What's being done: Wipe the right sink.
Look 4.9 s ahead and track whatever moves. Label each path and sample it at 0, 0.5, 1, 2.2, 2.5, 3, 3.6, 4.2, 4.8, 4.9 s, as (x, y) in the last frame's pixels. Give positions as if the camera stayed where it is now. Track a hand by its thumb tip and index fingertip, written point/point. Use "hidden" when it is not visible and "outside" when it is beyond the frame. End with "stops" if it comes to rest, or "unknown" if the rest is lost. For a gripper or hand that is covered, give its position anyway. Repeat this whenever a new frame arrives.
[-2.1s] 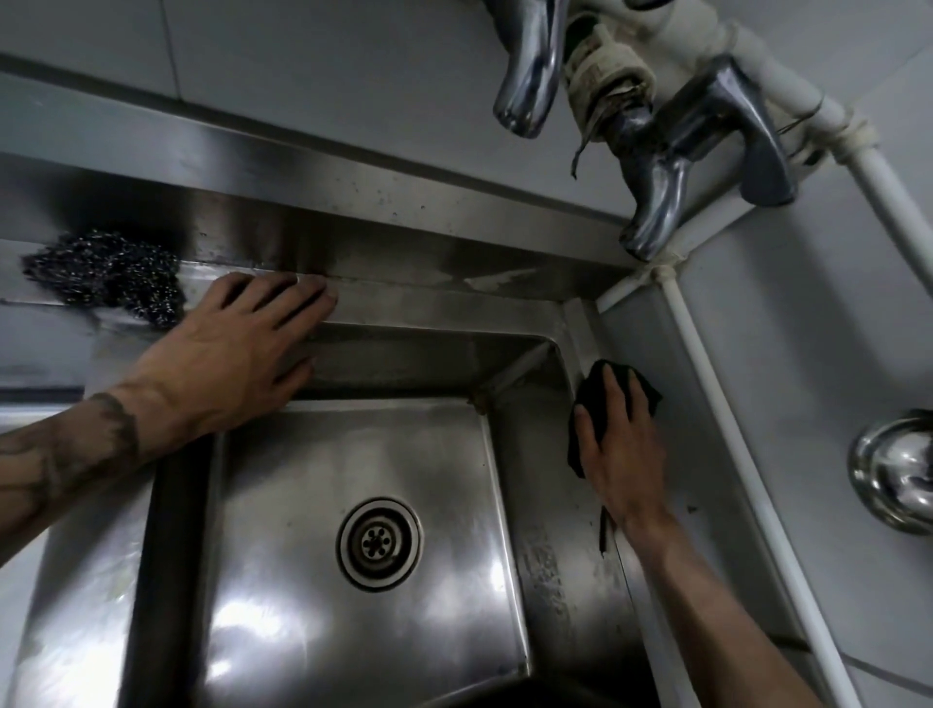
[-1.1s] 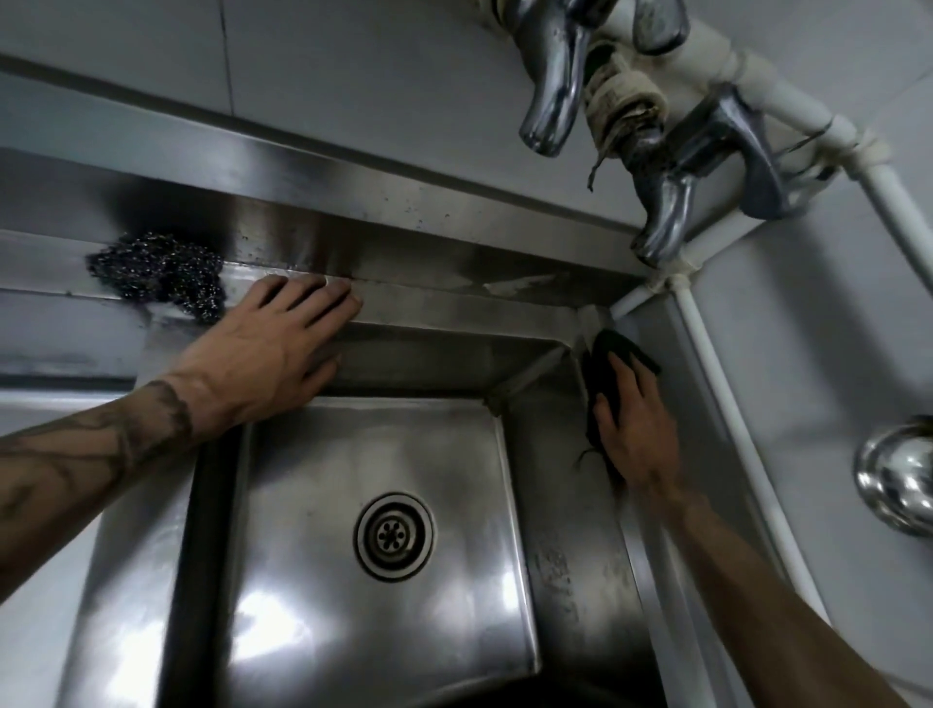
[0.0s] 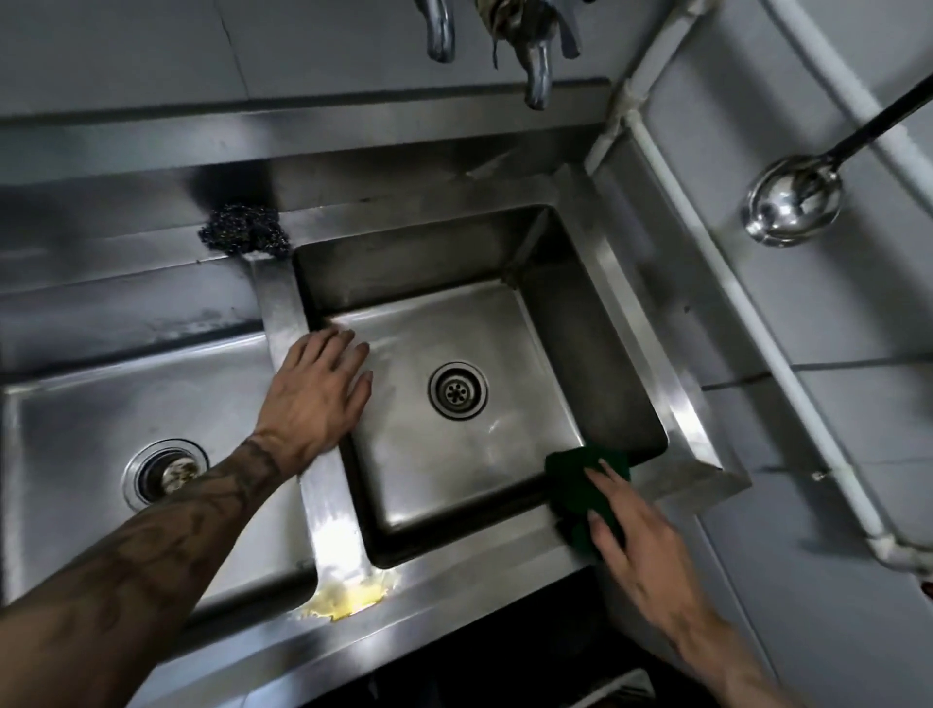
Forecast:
dark green cloth: (586, 493) (411, 551) (351, 571) (304, 598) (189, 654) (94, 700) outside outside outside outside
left hand: (366, 371)/(357, 347) (345, 387)/(342, 357) (134, 668)/(143, 609) (109, 688)/(127, 625) (106, 687)/(128, 624) outside outside outside outside outside
right hand: (593, 519)/(582, 473) (399, 595)/(412, 536) (322, 616)/(345, 555) (313, 635)/(323, 578) outside/(197, 646) outside/(100, 694) outside outside outside outside

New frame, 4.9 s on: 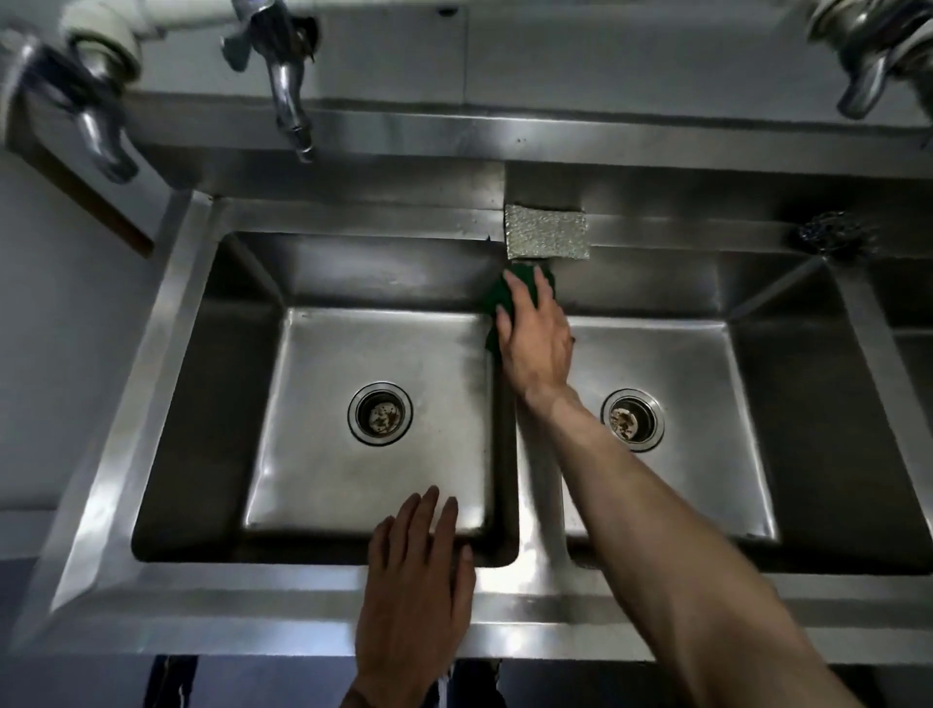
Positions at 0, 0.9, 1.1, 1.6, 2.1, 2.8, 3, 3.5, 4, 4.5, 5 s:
dark green cloth: (518, 299) (512, 580) (419, 610) (124, 582) (85, 542) (155, 265) (173, 226) (96, 467) (227, 608) (417, 610) (455, 623)
left hand: (458, 549)/(444, 505) (430, 558)/(431, 511) (353, 551)/(355, 502) (16, 523)/(19, 499) (19, 518)/(35, 490) (35, 502)/(68, 495) (44, 498)/(72, 492) (34, 509)/(48, 496) (16, 522)/(33, 508) (242, 533)/(254, 496) (444, 561)/(421, 549)
right hand: (504, 314)/(513, 279) (515, 621)/(511, 563) (409, 669)/(414, 599) (92, 663)/(91, 591) (67, 571)/(46, 513) (140, 261)/(149, 235) (157, 219)/(167, 198) (103, 494)/(70, 451) (228, 682)/(179, 625) (427, 630)/(455, 573) (469, 661)/(467, 692)

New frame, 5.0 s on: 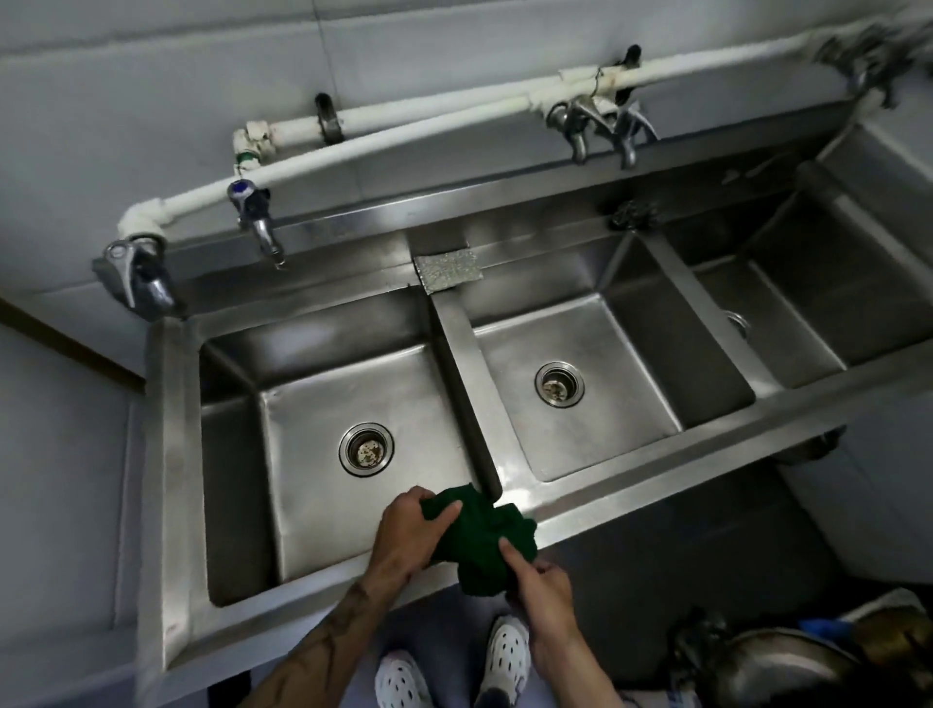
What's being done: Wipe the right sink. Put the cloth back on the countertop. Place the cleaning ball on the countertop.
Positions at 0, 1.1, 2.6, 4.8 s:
dark green cloth: (478, 537) outside outside hidden
left hand: (457, 503)/(439, 506) outside outside (456, 262)/(425, 264)
right hand: (494, 551)/(500, 571) outside outside (631, 222)/(639, 207)

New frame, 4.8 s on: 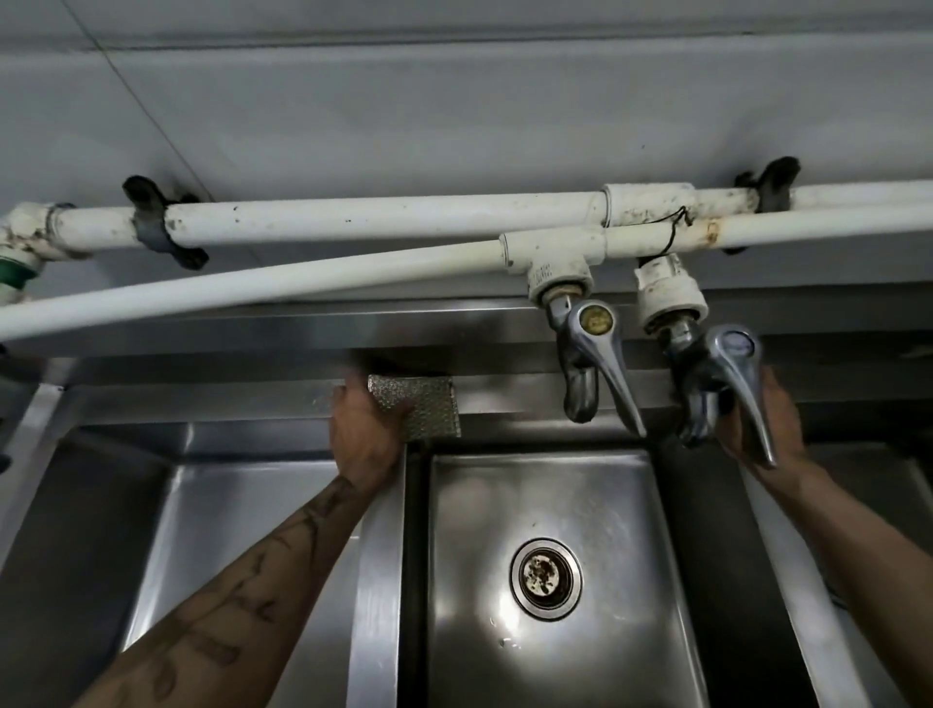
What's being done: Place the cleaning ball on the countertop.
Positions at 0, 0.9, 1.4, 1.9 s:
silver scouring sponge: (413, 406) outside hidden hidden
left hand: (409, 402)/(370, 391) outside unknown

